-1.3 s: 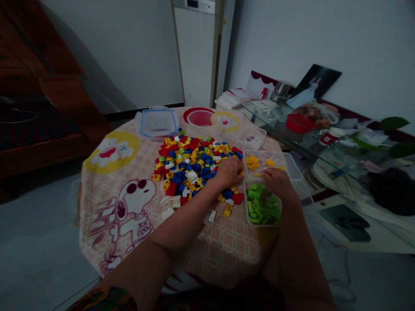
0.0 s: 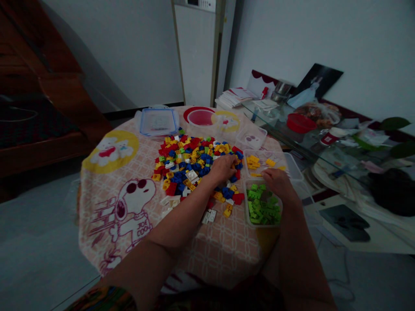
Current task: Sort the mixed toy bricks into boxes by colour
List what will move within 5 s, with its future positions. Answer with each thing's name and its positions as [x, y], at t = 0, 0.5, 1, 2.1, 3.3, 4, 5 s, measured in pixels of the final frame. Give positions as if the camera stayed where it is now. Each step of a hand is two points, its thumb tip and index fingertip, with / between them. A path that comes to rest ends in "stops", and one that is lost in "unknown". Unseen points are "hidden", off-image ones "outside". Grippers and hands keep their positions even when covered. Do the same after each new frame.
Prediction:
yellow toy brick: [233, 167] [247, 165] hidden hidden hidden hidden hidden
left hand: [234, 171]/[236, 164] [245, 170]/[249, 164] [231, 158]/[237, 155] [228, 163]/[233, 162] [233, 168]/[237, 167] [234, 167]/[237, 166] [233, 170]/[235, 169]

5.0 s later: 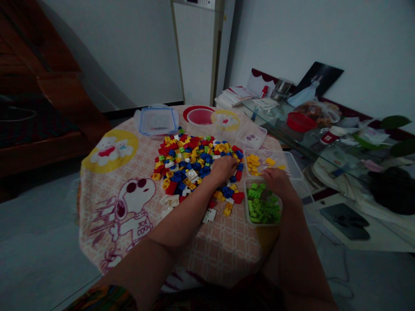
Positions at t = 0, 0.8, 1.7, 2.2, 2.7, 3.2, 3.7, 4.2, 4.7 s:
yellow toy brick: [234, 166] [247, 165] hidden hidden hidden hidden hidden hidden hidden
yellow toy brick: hidden hidden hidden hidden [226, 157] [232, 162] [245, 161] hidden hidden
left hand: [233, 169]/[235, 168] [242, 166]/[247, 163] [225, 162]/[228, 159] [223, 161]/[227, 158] [221, 162]/[225, 162] [230, 165]/[233, 161] [238, 164]/[244, 161] [228, 163]/[230, 162] [232, 163]/[236, 161]

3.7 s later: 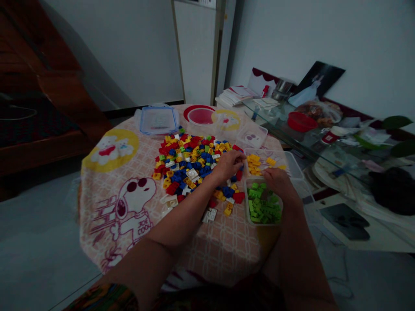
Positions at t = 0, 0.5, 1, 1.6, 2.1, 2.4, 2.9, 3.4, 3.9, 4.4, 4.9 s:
yellow toy brick: hidden hidden [232, 159] [249, 164] hidden hidden hidden hidden hidden hidden hidden
yellow toy brick: hidden hidden hidden hidden hidden hidden [218, 156] [248, 165] hidden hidden hidden
left hand: [238, 164]/[245, 161] [228, 163]/[230, 162] [232, 163]/[237, 161] [243, 168]/[252, 165] [216, 158]/[220, 157] [212, 158]/[214, 158] [216, 159]/[217, 159] [246, 169]/[248, 164] [224, 156]/[228, 153] [221, 160]/[224, 157] [222, 159]/[224, 159]

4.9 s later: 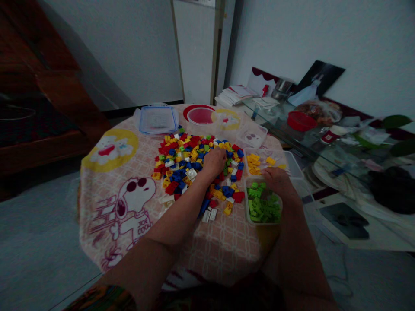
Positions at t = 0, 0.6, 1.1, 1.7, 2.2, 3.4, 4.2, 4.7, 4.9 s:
yellow toy brick: [225, 159] [244, 165] hidden hidden hidden hidden hidden hidden hidden
left hand: [222, 159]/[224, 159] [240, 166]/[245, 164] [230, 160]/[236, 157] [229, 170]/[231, 171] [235, 164]/[237, 162] [243, 205]/[239, 210] [218, 170]/[223, 169] [205, 203]/[214, 202] [209, 182]/[220, 182]

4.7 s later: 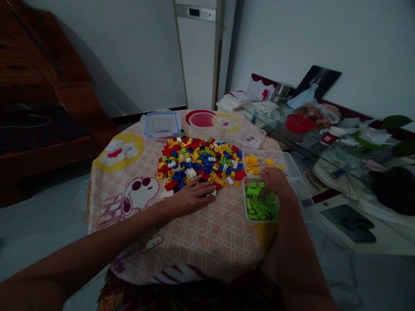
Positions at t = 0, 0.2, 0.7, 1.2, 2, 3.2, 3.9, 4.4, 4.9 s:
left hand: [205, 202]/[214, 201] [209, 182]/[219, 181] [185, 195]/[191, 173] [189, 202]/[184, 176] [214, 155]/[214, 136] [228, 157]/[233, 158] [231, 174]/[233, 171] stops
right hand: [261, 172]/[262, 180] [261, 172]/[262, 180] [261, 172]/[262, 180] [261, 172]/[262, 180] [260, 172]/[261, 180] [261, 172]/[262, 180] [261, 172]/[262, 180] [261, 172]/[262, 180] [254, 173]/[249, 176]

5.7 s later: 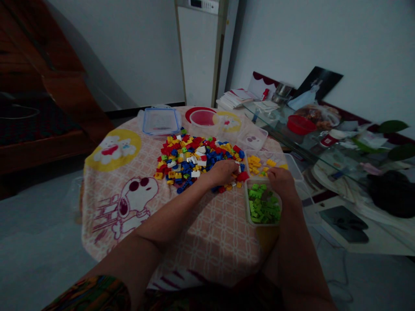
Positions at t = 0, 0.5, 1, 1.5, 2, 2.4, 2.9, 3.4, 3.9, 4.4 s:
yellow toy brick: hidden hidden hidden hidden hidden hidden [233, 166] [251, 165] hidden hidden
left hand: [233, 178]/[236, 175] [233, 177]/[235, 174] [233, 177]/[235, 174] [233, 177]/[236, 173] [233, 177]/[235, 174] [231, 178]/[234, 176] [231, 173]/[235, 171] [246, 172]/[254, 164] [232, 161]/[237, 161] [235, 175]/[236, 174]
right hand: [271, 172]/[268, 177] [262, 171]/[263, 179] [260, 170]/[264, 179] [263, 170]/[265, 180] [267, 180]/[265, 187] [266, 173]/[265, 180] stops

